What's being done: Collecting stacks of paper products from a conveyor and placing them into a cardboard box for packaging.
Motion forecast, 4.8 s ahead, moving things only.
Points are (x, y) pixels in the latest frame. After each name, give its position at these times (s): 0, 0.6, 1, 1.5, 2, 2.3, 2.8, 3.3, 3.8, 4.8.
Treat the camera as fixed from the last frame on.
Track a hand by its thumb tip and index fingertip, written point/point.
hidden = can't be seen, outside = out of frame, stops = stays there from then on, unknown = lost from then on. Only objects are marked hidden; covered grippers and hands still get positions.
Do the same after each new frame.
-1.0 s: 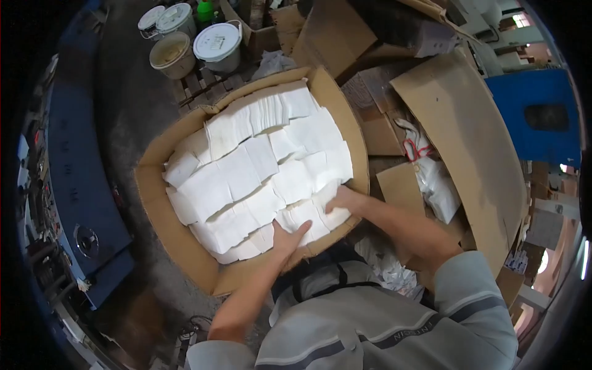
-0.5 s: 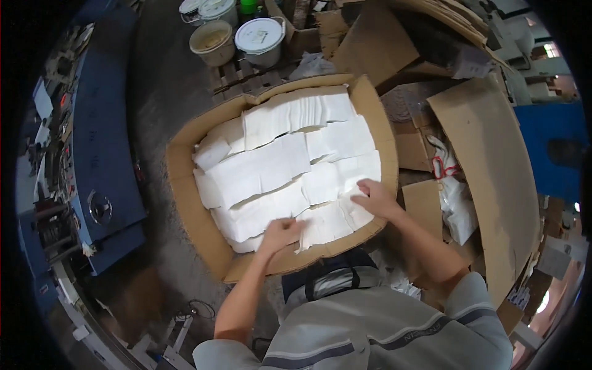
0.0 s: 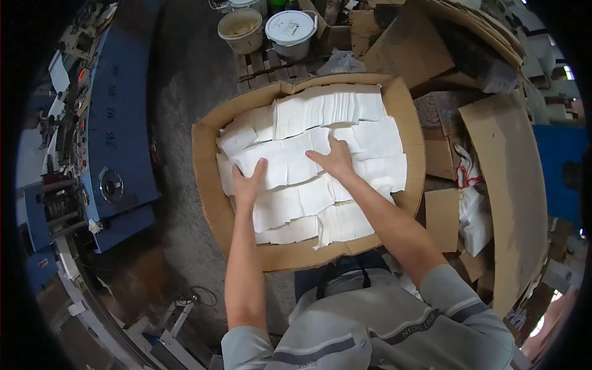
stack of white paper sheets: (287, 162) (272, 163) (253, 167) (295, 151) (272, 154) (271, 163) (305, 154) (317, 151) (302, 154) (302, 154)
stack of white paper sheets: (324, 107) (324, 107) (324, 107) (324, 107) (324, 107) (324, 107) (324, 107) (331, 109) (334, 109) (337, 106)
left hand: (267, 162)/(240, 164) (260, 158)/(252, 159) (246, 161)/(240, 160) (295, 148)/(286, 151) (281, 153)/(285, 146) (266, 169)/(268, 158) (292, 173)/(270, 157) (296, 108)/(286, 117) (320, 106)/(300, 117) (270, 166)/(261, 164)
right hand: (311, 154)/(333, 139) (286, 152)/(288, 136) (263, 165)/(270, 142) (302, 146)/(306, 137) (257, 159)/(255, 138) (242, 177)/(240, 165) (268, 161)/(266, 149) (277, 157)/(278, 135) (357, 113)/(378, 102) (333, 185)/(339, 163)

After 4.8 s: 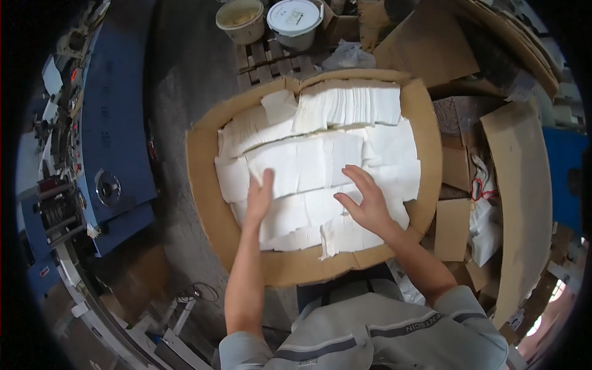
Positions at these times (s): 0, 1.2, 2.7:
left hand: (272, 171)/(261, 167) (269, 201)/(252, 206) (317, 324)/(312, 315)
right hand: (342, 197)/(349, 173) (297, 240)/(295, 224) (335, 300)/(332, 303)

